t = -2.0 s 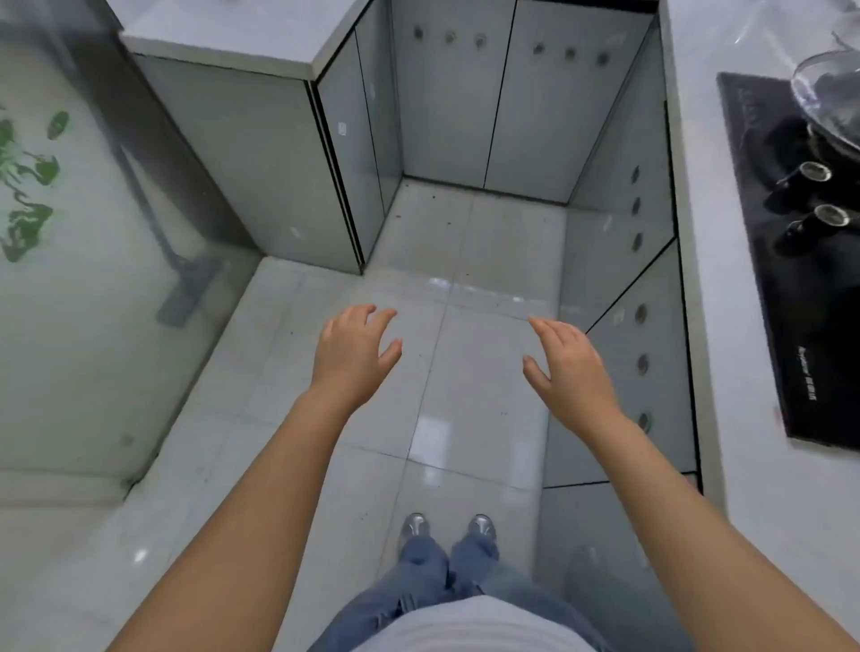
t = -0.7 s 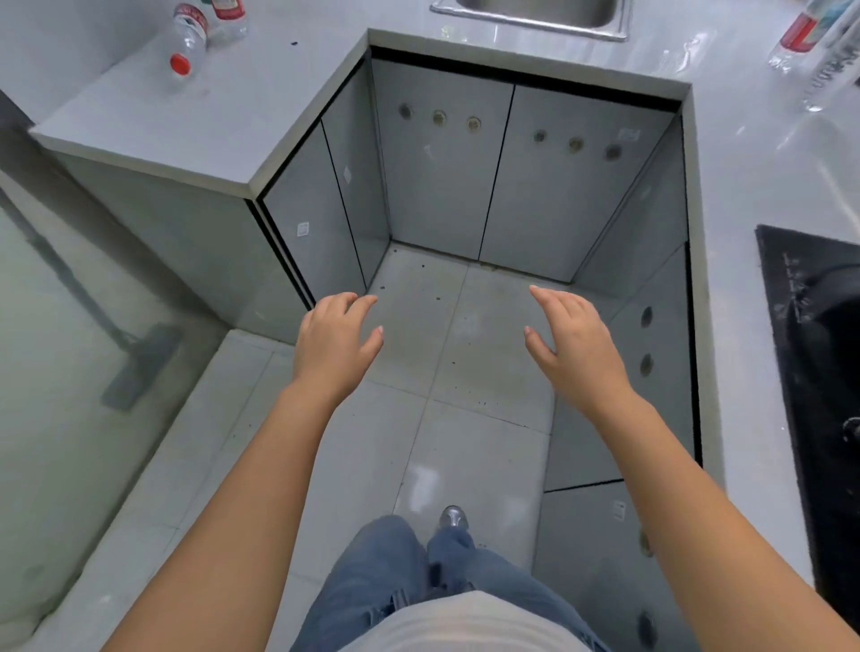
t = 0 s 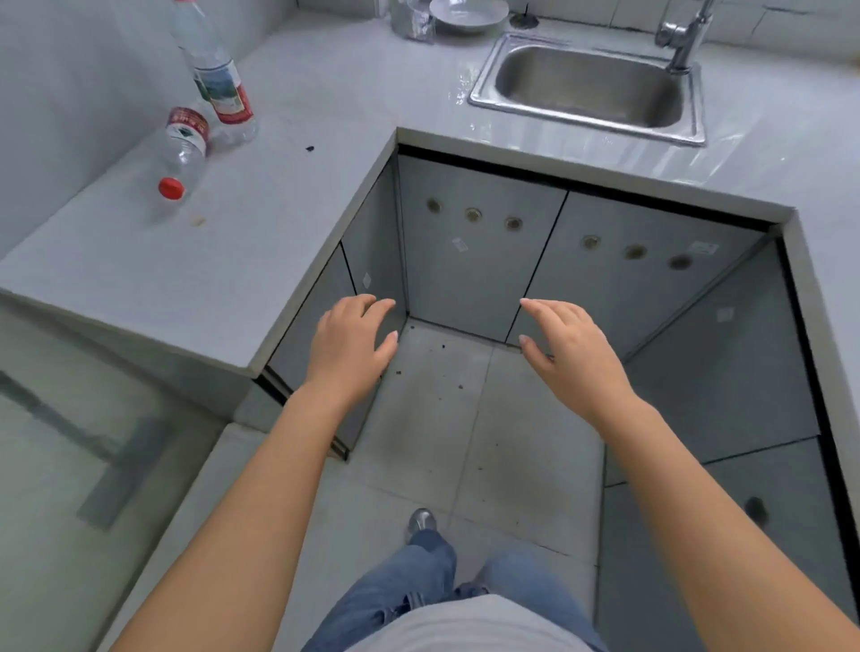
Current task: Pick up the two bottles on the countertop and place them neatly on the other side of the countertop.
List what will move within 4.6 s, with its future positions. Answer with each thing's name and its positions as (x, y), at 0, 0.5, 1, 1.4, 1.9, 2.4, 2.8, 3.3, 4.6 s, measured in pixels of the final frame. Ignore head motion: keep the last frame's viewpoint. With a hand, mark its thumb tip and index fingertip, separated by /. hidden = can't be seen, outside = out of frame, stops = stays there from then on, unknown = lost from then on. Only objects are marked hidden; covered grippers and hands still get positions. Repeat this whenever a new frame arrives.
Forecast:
red-capped bottle with red and white label: (184, 149) (184, 149) (184, 149) (184, 149) (182, 147) (187, 162) (186, 163) (179, 173) outside
red-capped bottle with landscape picture label: (216, 74) (216, 74) (216, 74) (216, 74) (216, 74) (221, 85) (228, 85) (236, 84) (308, 508)
left hand: (391, 329)/(388, 298) (316, 205)/(313, 188) (255, 151)/(239, 139) (203, 159)/(183, 148) (192, 151)/(158, 134) (204, 156)/(157, 135) (199, 154)/(152, 135) (197, 161)/(144, 147) (497, 608)/outside
right hand: (525, 334)/(525, 299) (431, 189)/(426, 164) (342, 90)/(328, 71) (281, 86)/(262, 65) (229, 81)/(222, 46) (207, 79)/(208, 53) (212, 77)/(215, 52) (227, 78)/(225, 52) (372, 478)/(292, 505)

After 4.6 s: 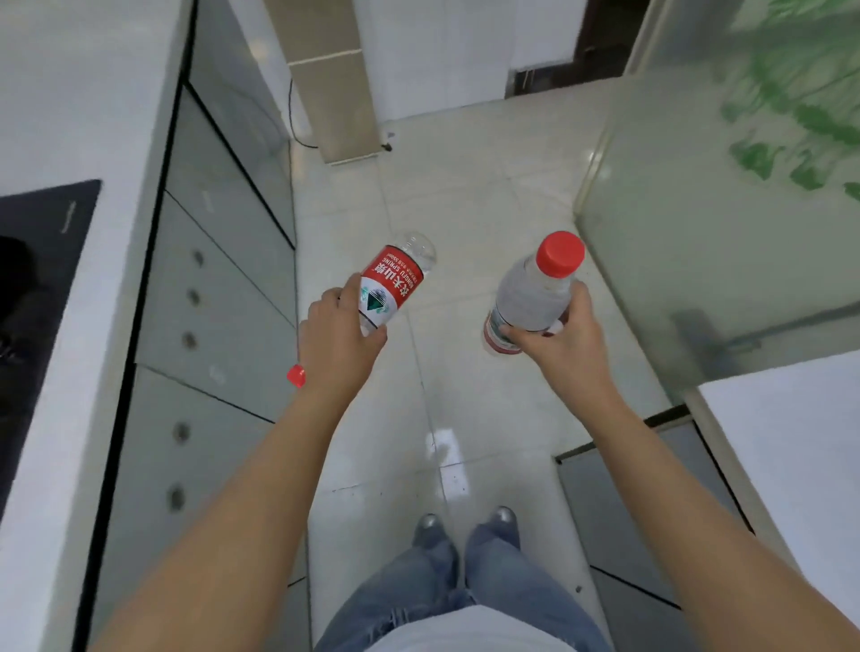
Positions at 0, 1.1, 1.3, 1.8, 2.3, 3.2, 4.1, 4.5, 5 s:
red-capped bottle with red and white label: (374, 302) (295, 285) (279, 241) (253, 139) (249, 63) outside outside outside outside
red-capped bottle with landscape picture label: (531, 297) (428, 247) (397, 207) (360, 117) (342, 40) outside outside outside outside
left hand: (379, 324)/(354, 275) (308, 303)/(274, 273) (291, 257)/(264, 230) (264, 156)/(242, 132) (261, 79)/(237, 60) outside outside outside outside
right hand: (503, 329)/(540, 282) (413, 275)/(429, 228) (382, 230)/(400, 190) (342, 134)/(364, 103) (329, 53)/(344, 27) outside outside outside outside

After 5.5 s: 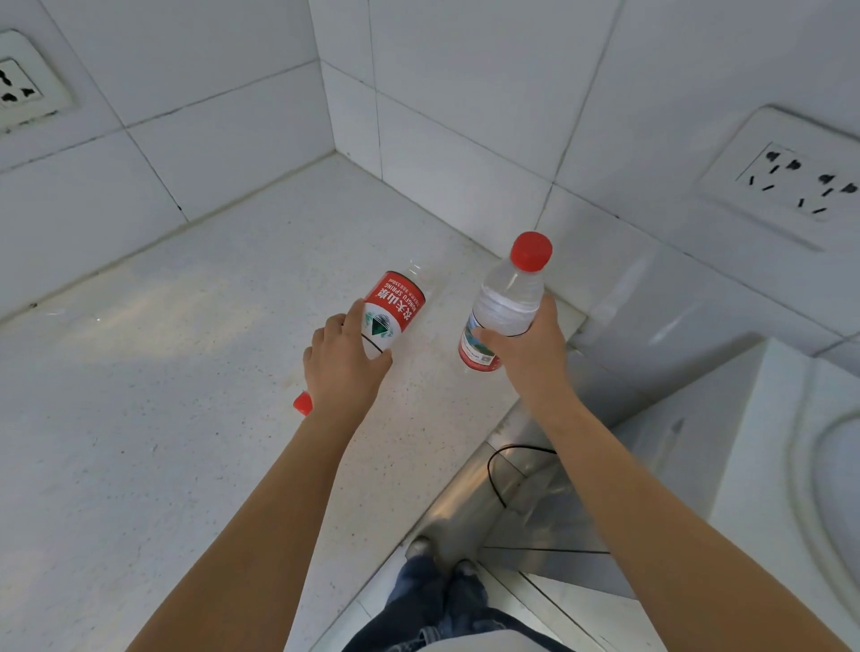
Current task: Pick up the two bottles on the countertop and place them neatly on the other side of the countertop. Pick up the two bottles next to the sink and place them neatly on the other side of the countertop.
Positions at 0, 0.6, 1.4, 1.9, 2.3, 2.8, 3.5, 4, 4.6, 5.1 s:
red-capped bottle with red and white label: (374, 329) (429, 304) (425, 270) (428, 274) (418, 264) (428, 231) (469, 194) (478, 190) (484, 201) (484, 201)
red-capped bottle with landscape picture label: (503, 305) (559, 272) (558, 243) stops
left hand: (388, 345)/(354, 301) (441, 320)/(414, 277) (432, 288)/(411, 242) (435, 293)/(420, 254) (422, 280)/(413, 243) (431, 239)/(437, 213) (469, 225)/(479, 201) (483, 237)/(504, 210) (435, 273)/(426, 247) (321, 357)/(304, 327)
right hand: (471, 326)/(515, 289) (529, 287)/(572, 263) (531, 263)/(567, 236) (540, 336)/(548, 344) (501, 369)/(499, 334) (506, 373)/(500, 334) (508, 373)/(500, 333) (508, 372)/(500, 332) (510, 340)/(502, 310) (462, 322)/(448, 269)

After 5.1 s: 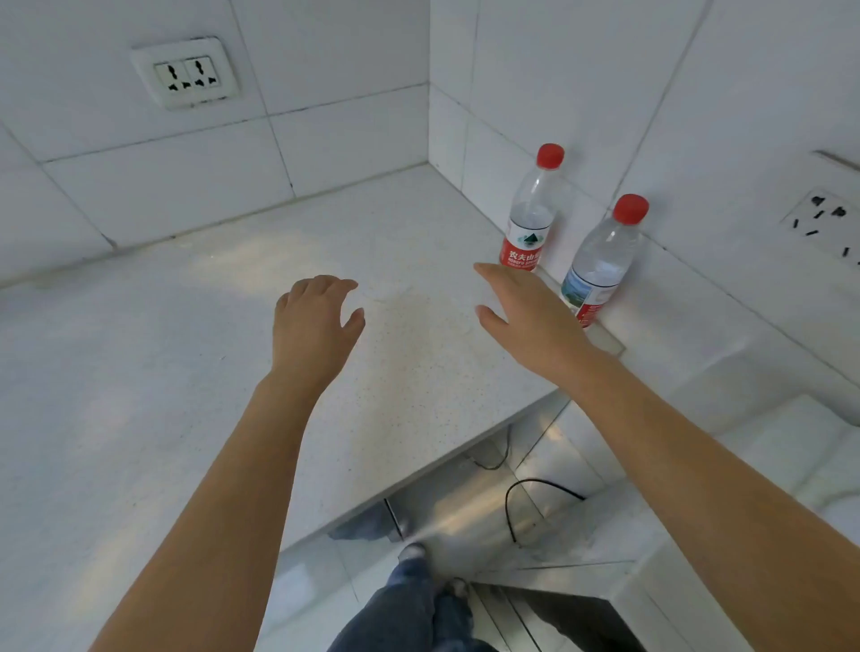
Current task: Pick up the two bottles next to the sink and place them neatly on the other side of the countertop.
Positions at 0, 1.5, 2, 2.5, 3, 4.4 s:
right hand: (477, 302)/(477, 257) outside unknown

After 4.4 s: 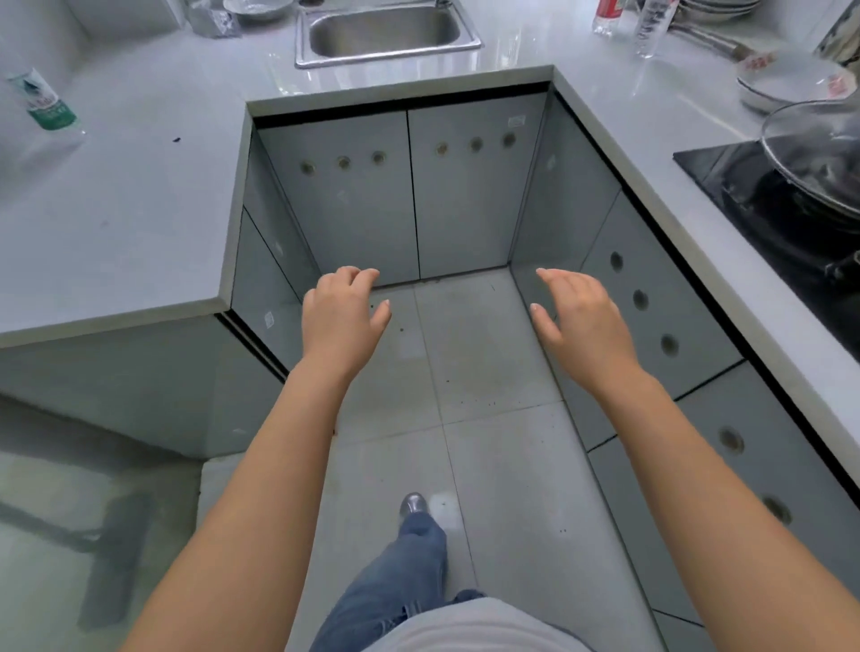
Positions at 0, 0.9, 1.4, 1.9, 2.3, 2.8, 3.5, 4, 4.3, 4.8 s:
red-capped bottle with red barcode label: (607, 13) (607, 13) (607, 13) (607, 13) (607, 13) (607, 13) (607, 13) outside stops
white-capped clear bottle: (653, 24) (653, 24) (653, 24) (653, 24) (653, 24) (653, 24) (653, 24) (672, 10) (675, 15) (670, 18)
left hand: (382, 297)/(370, 270) (362, 90)/(354, 74) (423, 37)/(418, 26) outside outside outside (610, 5)/outside outside outside outside
right hand: (538, 304)/(544, 270) (456, 86)/(462, 69) (498, 41)/(504, 26) (581, 12)/(597, 4) (616, 15)/(639, 12) (623, 20)/(647, 19) (647, 13)/(686, 5) (648, 0)/outside (646, 5)/(680, 2) (635, 5)/(673, 8)

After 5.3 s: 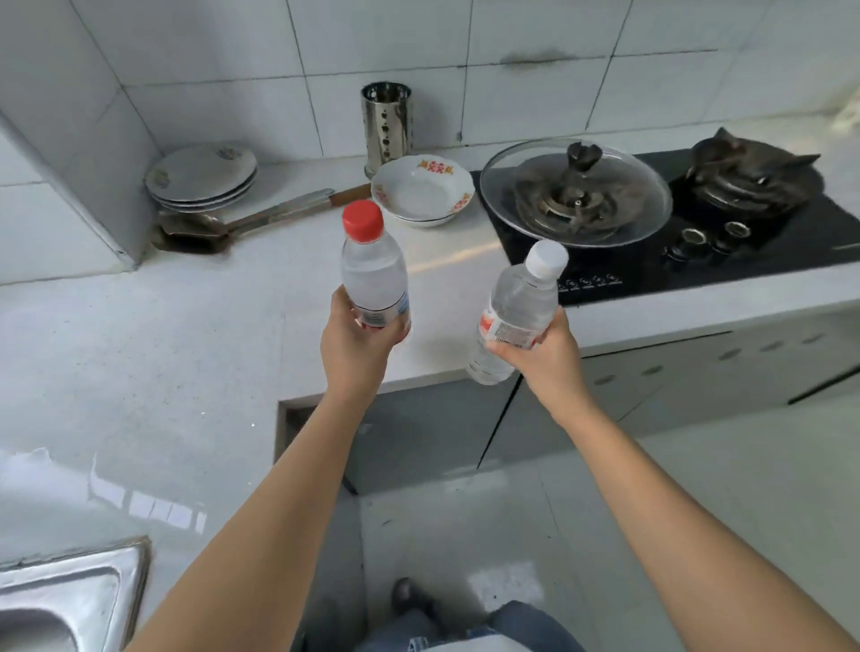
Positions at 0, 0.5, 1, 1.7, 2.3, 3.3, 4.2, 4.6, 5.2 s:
red-capped bottle with red barcode label: (374, 272) (641, 334) outside outside outside outside outside outside outside
white-capped clear bottle: (516, 313) (815, 440) outside outside outside outside outside outside outside
left hand: (402, 314)/(367, 294) (646, 378)/(616, 338) outside/(836, 454) outside outside outside outside outside outside
right hand: (484, 342)/(520, 311) (750, 456)/(813, 432) outside outside outside outside outside outside outside

